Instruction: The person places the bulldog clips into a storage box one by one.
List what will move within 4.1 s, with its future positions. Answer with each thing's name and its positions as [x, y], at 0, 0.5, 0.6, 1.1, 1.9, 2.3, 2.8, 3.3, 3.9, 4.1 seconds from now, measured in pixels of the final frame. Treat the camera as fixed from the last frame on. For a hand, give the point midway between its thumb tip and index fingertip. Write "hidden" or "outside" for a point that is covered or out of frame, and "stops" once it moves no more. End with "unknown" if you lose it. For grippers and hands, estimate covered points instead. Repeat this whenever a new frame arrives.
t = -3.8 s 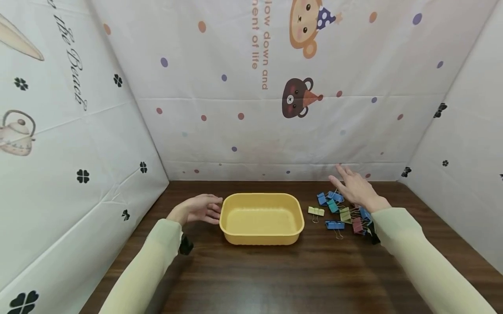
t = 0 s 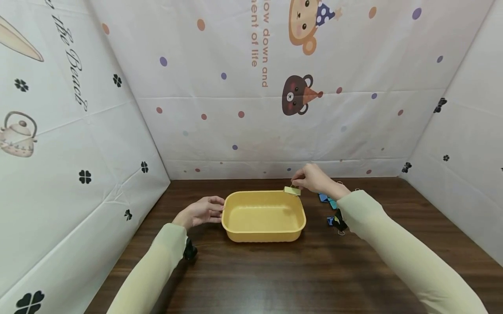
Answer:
yellow bulldog clip: [292, 191] [274, 193] [270, 194] [256, 198] [259, 219] stops
right hand: [294, 184] [274, 186] [269, 187] [257, 192] [277, 181] [304, 176] [327, 180] [333, 185] stops

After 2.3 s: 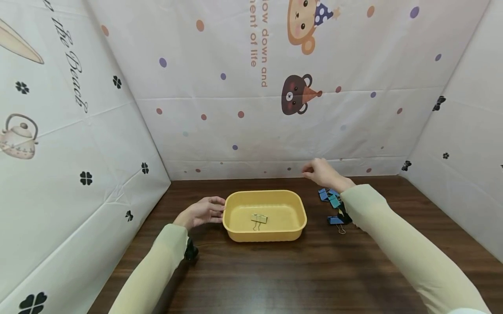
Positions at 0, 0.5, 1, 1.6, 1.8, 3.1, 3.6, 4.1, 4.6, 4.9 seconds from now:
blue bulldog clip: [323, 194] [323, 194] [323, 194] [323, 194] [322, 196] [320, 198] [319, 193] [312, 187] [301, 185] [294, 185]
right hand: [304, 175] [327, 179] [334, 184] [333, 187] [333, 188] [328, 186] [327, 182] [320, 174] [307, 171] [300, 172]

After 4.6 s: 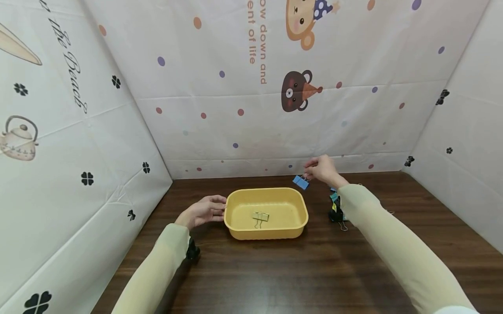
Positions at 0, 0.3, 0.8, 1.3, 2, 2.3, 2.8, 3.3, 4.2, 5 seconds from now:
blue bulldog clip: [301, 182] [294, 183] [288, 188] [286, 196] [288, 218] stops
right hand: [308, 169] [300, 169] [293, 173] [289, 181] [283, 189] [292, 183] [315, 180] [340, 183] [348, 189] [345, 191]

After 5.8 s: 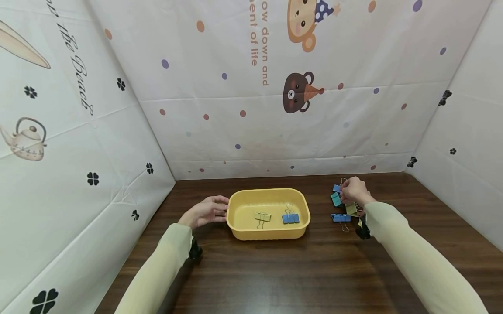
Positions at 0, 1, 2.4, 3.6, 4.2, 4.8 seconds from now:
teal bulldog clip: [336, 199] [326, 193] [309, 187] [285, 191] [279, 196] [274, 203]
right hand: [345, 191] [336, 185] [316, 178] [291, 181] [283, 187] [277, 193]

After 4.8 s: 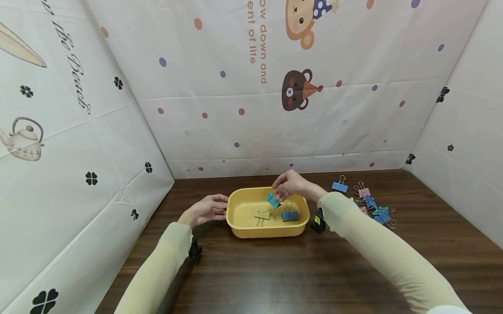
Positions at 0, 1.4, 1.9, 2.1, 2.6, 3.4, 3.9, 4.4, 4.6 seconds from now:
yellow bulldog clip: [349, 204] [349, 204] [349, 204] [349, 204] [349, 205] [346, 204] [342, 200] [334, 196] [331, 194]
right hand: [276, 191] [328, 175] [356, 186] [363, 192] [362, 196] [354, 192] [350, 189] [343, 185] [340, 184]

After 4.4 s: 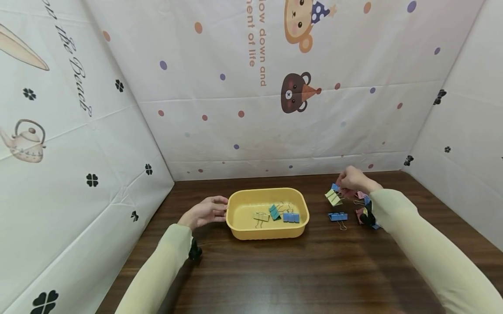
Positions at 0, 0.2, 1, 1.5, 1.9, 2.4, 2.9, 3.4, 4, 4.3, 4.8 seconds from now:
yellow bulldog clip: [333, 197] [330, 195] [315, 192] [303, 191] [293, 194] [285, 202] [274, 220] stops
right hand: [342, 187] [339, 185] [323, 181] [310, 180] [300, 182] [288, 189] [285, 194] [309, 188] [331, 209] [333, 213] [336, 215]

